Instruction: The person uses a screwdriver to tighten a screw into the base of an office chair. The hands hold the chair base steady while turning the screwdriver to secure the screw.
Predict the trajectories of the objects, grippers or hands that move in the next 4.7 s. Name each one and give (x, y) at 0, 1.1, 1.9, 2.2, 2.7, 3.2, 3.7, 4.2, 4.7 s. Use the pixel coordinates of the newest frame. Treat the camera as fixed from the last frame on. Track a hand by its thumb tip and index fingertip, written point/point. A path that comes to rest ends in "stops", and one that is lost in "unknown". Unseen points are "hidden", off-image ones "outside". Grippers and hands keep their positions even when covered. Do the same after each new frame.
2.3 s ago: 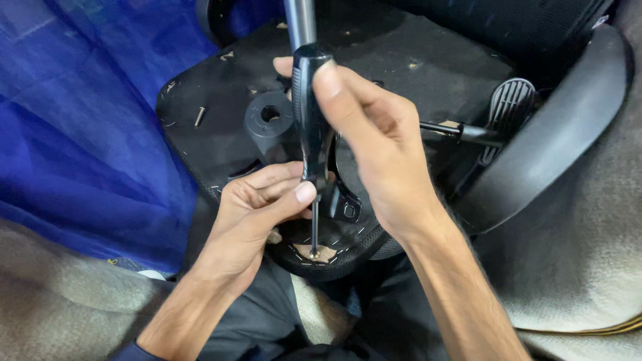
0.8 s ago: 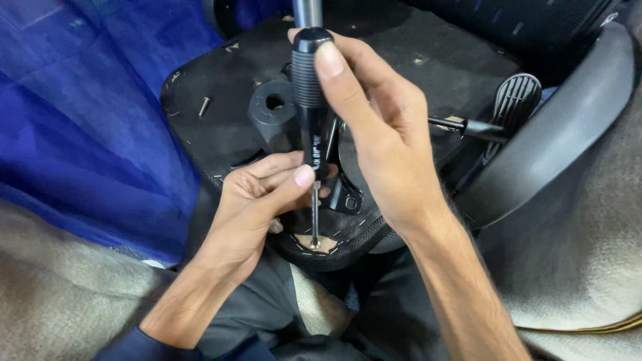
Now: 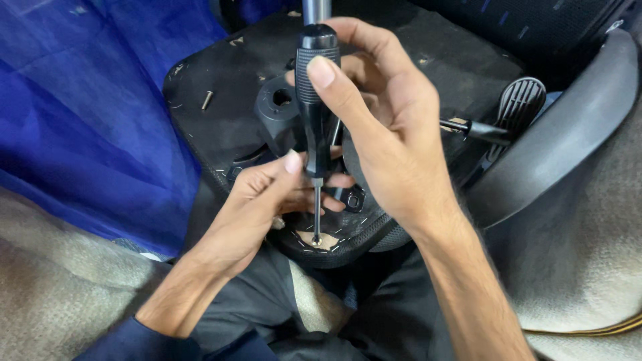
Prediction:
black-handled screwdriver: (318, 125) (320, 125) (305, 126) (303, 127) (303, 126) (309, 125) (378, 87) (409, 104) (412, 124)
left hand: (295, 160)/(335, 161) (302, 157)/(335, 160) (294, 157)/(330, 148) (310, 167)/(327, 150) (311, 173)/(320, 153) (307, 170)/(306, 157) (294, 166)/(257, 129) (294, 154)/(281, 129) (280, 140)/(272, 121)
right hand: (323, 80)/(322, 39) (330, 55)/(315, 25) (308, 56)/(284, 18) (304, 46)/(269, 39) (297, 54)/(263, 36) (295, 64)/(273, 29) (393, 7)/(378, 6) (458, 13)/(408, 13) (448, 35)/(403, 58)

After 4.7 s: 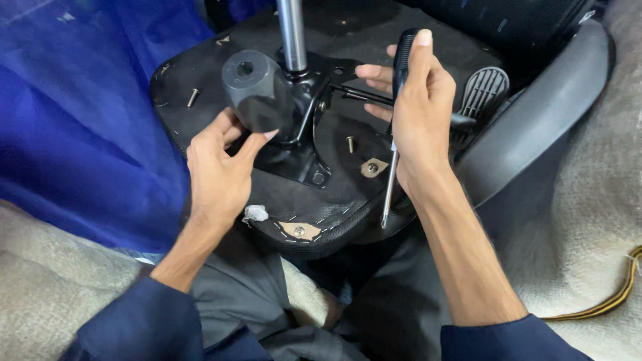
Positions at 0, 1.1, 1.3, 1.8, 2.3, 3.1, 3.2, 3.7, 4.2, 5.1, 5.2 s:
black-handled screwdriver: (396, 115) (386, 104) (384, 109) (364, 118) (348, 119) (344, 118) (343, 117) (341, 118) (342, 119) (355, 115) (356, 115)
black chair tilt mechanism with knob, cylinder and lever: (283, 102) (304, 97) (311, 94) (317, 95) (313, 95) (304, 100) (302, 98) (304, 99) (307, 99) (317, 95) (314, 95)
black office chair seat: (315, 112) (315, 112) (315, 112) (310, 119) (313, 113) (306, 110) (293, 118) stops
left hand: (271, 131)/(264, 113) (303, 127)/(278, 117) (315, 133)/(292, 104) (347, 256)/(337, 172) (328, 248)/(341, 191) (293, 251)/(310, 214) (297, 249)/(303, 207) (291, 137)/(274, 108) (302, 140)/(275, 111) (306, 142)/(298, 116) (307, 141)/(296, 106)
right hand: (427, 30)/(387, 54) (413, 16)/(379, 34) (404, 21)/(374, 47) (365, 41)/(338, 69) (338, 37)/(308, 67) (336, 37)/(308, 74) (337, 37)/(311, 71) (344, 38)/(312, 69) (342, 35)/(313, 70) (357, 31)/(329, 74) (360, 31)/(333, 63)

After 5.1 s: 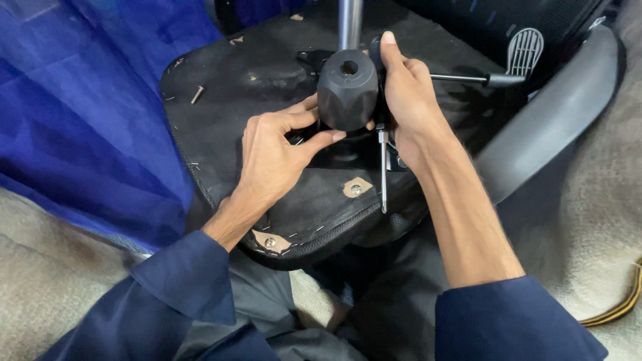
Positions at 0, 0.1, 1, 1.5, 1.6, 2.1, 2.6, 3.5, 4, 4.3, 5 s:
black-handled screwdriver: (381, 115) (382, 115) (394, 94) (381, 91) (382, 91) (379, 90) (381, 89) (377, 82) stops
left hand: (334, 140)/(326, 115) (335, 138)/(325, 105) (359, 175)/(365, 155) (361, 181)/(359, 169) (361, 180)/(359, 167) (368, 158)/(376, 155) (361, 145)/(377, 135) (366, 144)/(381, 134) (372, 152)/(372, 143) (361, 136)/(376, 130) (358, 139)/(375, 133)
right hand: (389, 34)/(357, 75) (392, 34)/(361, 64) (443, 5)/(398, 3) (410, 16)/outside (413, 13)/outside (438, 4)/outside outside/(368, 37) (428, 13)/(362, 25) (388, 29)/(364, 10) (418, 24)/(376, 30) (418, 29)/(358, 33)

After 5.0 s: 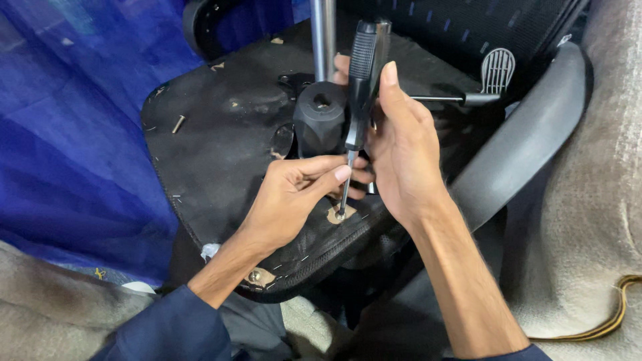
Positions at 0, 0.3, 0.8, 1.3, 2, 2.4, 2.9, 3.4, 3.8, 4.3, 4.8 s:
right hand: (395, 69)/(338, 72) (391, 74)/(357, 64) (410, 67)/(361, 63) (410, 70)/(361, 82) (388, 74)/(357, 66) (389, 84)/(349, 76) (384, 80)/(353, 86) (387, 77)/(354, 81) (411, 67)/(346, 82) (400, 79)/(340, 86) (395, 76)/(339, 75)

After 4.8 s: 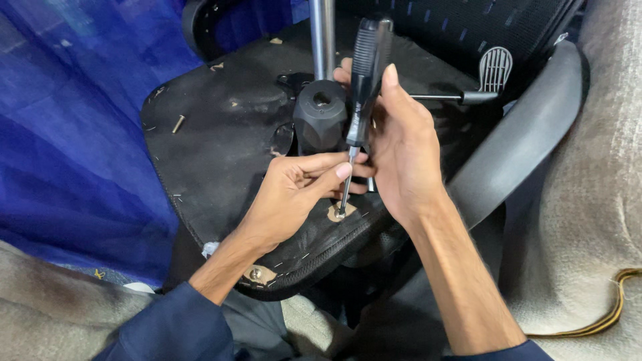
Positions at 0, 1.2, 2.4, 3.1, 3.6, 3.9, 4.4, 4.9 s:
black-handled screwdriver: (360, 115) (385, 111) (364, 115) (355, 118) stops
left hand: (347, 169)/(362, 155) (353, 209)/(368, 163) (353, 206)/(363, 182) (353, 212)/(366, 189) (346, 210)/(355, 195) (356, 210)/(367, 184) (357, 209)/(363, 190) (357, 210)/(363, 189)
right hand: (399, 72)/(342, 70) (415, 54)/(379, 51) (382, 70)/(369, 46) (359, 77)/(353, 49) (364, 76)/(355, 55) (371, 71)/(357, 46) (363, 75)/(351, 57) (387, 66)/(355, 39)

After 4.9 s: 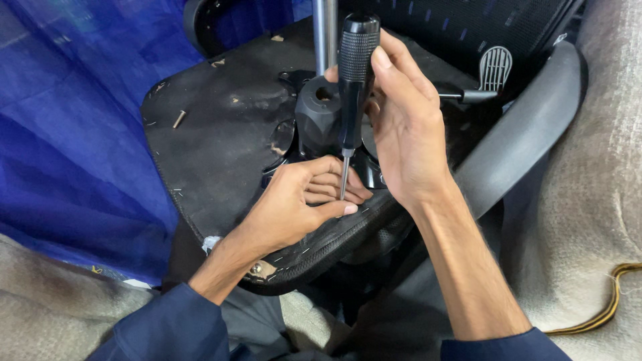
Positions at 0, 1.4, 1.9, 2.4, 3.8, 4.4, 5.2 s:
left hand: (353, 206)/(359, 185) (347, 171)/(360, 168) (343, 167)/(360, 163) (347, 173)/(353, 168) (346, 166)/(364, 164) (342, 164)/(361, 158) (347, 167)/(361, 169)
right hand: (383, 59)/(351, 32) (400, 42)/(346, 27) (385, 54)/(347, 45) (381, 58)/(351, 35) (387, 52)/(344, 60) (393, 47)/(344, 53) (400, 44)/(349, 55)

